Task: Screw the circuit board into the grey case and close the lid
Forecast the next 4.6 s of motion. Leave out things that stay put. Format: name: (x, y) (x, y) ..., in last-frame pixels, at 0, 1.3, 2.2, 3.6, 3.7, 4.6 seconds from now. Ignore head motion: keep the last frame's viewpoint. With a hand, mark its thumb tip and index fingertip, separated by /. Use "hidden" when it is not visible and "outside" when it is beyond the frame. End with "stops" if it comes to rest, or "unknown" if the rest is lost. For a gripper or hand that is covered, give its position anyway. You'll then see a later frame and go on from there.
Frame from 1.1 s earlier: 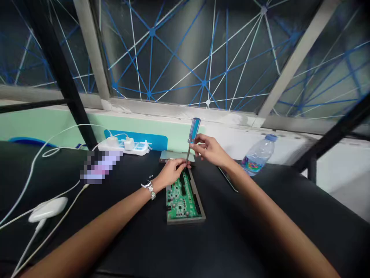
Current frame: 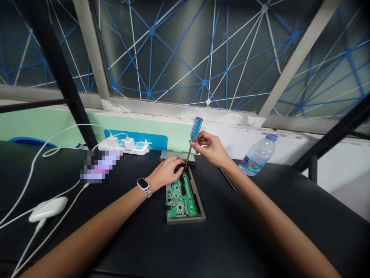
blue-handled screwdriver: (193, 140) (194, 140) (196, 141) (201, 140) stops
left hand: (183, 167)/(186, 165) (151, 174)/(151, 175) (171, 165)/(168, 172) (174, 167)/(172, 171) (175, 172)/(173, 169) (175, 173)/(173, 176)
right hand: (192, 144)/(196, 144) (190, 143)/(195, 141) (190, 144)/(192, 144) (199, 136)/(203, 139) (198, 135)/(203, 139) (195, 138)/(198, 140)

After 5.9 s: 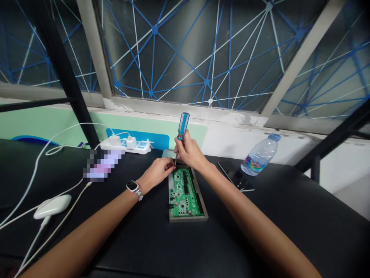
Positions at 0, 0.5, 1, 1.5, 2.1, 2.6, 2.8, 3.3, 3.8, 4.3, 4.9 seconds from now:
blue-handled screwdriver: (180, 137) (180, 137) (180, 138) (187, 139) stops
left hand: (175, 167)/(174, 169) (175, 167)/(175, 169) (172, 167)/(176, 168) (178, 167)/(183, 168) (186, 162)/(185, 162) (186, 161)/(189, 162) (186, 162)/(189, 164) (187, 163)/(185, 163) (185, 162)/(188, 163) (187, 162)/(185, 160) (186, 162)/(190, 163)
right hand: (176, 140)/(178, 139) (176, 141)/(177, 141) (175, 141)/(177, 140) (182, 143)/(184, 142) (181, 144)/(184, 144) (182, 152)/(182, 150) (183, 151)/(181, 151) (182, 151)/(186, 152) (183, 149)/(181, 148) (182, 149)/(188, 149) (183, 151)/(182, 152)

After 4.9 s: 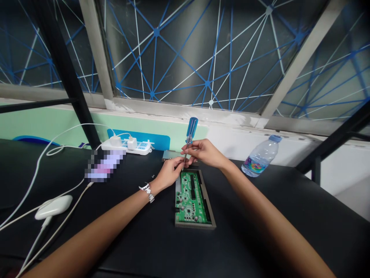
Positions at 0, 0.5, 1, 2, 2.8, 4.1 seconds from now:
left hand: (187, 163)/(192, 164) (188, 164)/(186, 163) (187, 163)/(192, 163) (186, 163)/(191, 163) (186, 163)/(191, 162) (179, 167)/(183, 170)
right hand: (185, 152)/(183, 153) (182, 150)/(189, 152) (182, 153)/(188, 154) (185, 143)/(194, 144) stops

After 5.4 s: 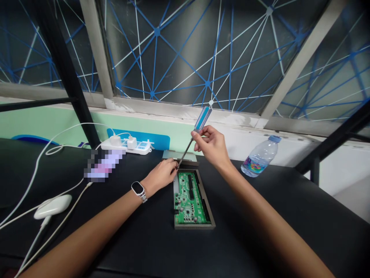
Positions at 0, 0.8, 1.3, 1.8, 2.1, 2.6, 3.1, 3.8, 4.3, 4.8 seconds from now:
blue-handled screwdriver: (195, 135) (213, 128) (206, 133) (200, 137) (198, 140) (198, 141) stops
grey case with green circuit board: (193, 199) (190, 211) (180, 202) (181, 195) stops
small screw: hidden (153, 176) hidden hidden hidden hidden (177, 166) (177, 170) stops
left hand: (177, 168)/(177, 171) (202, 199)/(194, 185) (170, 181)/(177, 167) (171, 174)/(171, 169) (154, 170)/(154, 171) (152, 171)/(153, 174) (176, 165)/(175, 170) (176, 172)/(177, 171) (179, 170)/(177, 173) (178, 172)/(177, 174)
right hand: (192, 133)/(200, 135) (213, 119)/(217, 123) (205, 126)/(209, 128) (196, 135)/(203, 133) (194, 134)/(201, 135) (194, 134)/(201, 136) (199, 132)/(204, 135) (202, 130)/(206, 133) (202, 129)/(208, 132) (199, 131)/(204, 133)

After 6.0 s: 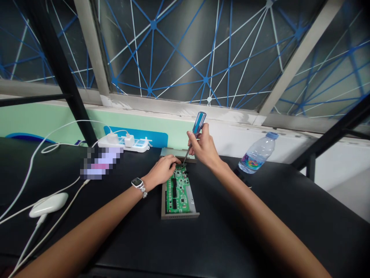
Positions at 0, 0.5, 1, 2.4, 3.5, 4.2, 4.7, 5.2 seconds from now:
left hand: (175, 164)/(182, 164) (175, 164)/(182, 165) (177, 165)/(181, 166) (187, 158)/(189, 160) (187, 159)/(189, 160) (188, 160)/(186, 159) (186, 158)/(189, 160) (187, 159)/(186, 158)
right hand: (189, 133)/(194, 132) (187, 135)/(193, 134) (185, 136)/(191, 134) (185, 148)/(181, 144) (183, 147)/(182, 144) (183, 147)/(187, 149) (184, 149)/(182, 145) (183, 147)/(189, 147)

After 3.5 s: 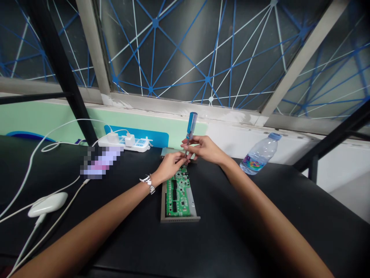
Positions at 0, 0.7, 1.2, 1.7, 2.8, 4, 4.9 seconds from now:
right hand: (184, 148)/(183, 144) (184, 148)/(189, 149) (185, 149)/(183, 145) (184, 148)/(190, 147) (184, 146)/(188, 150) (188, 138)/(195, 141) (188, 138)/(196, 141)

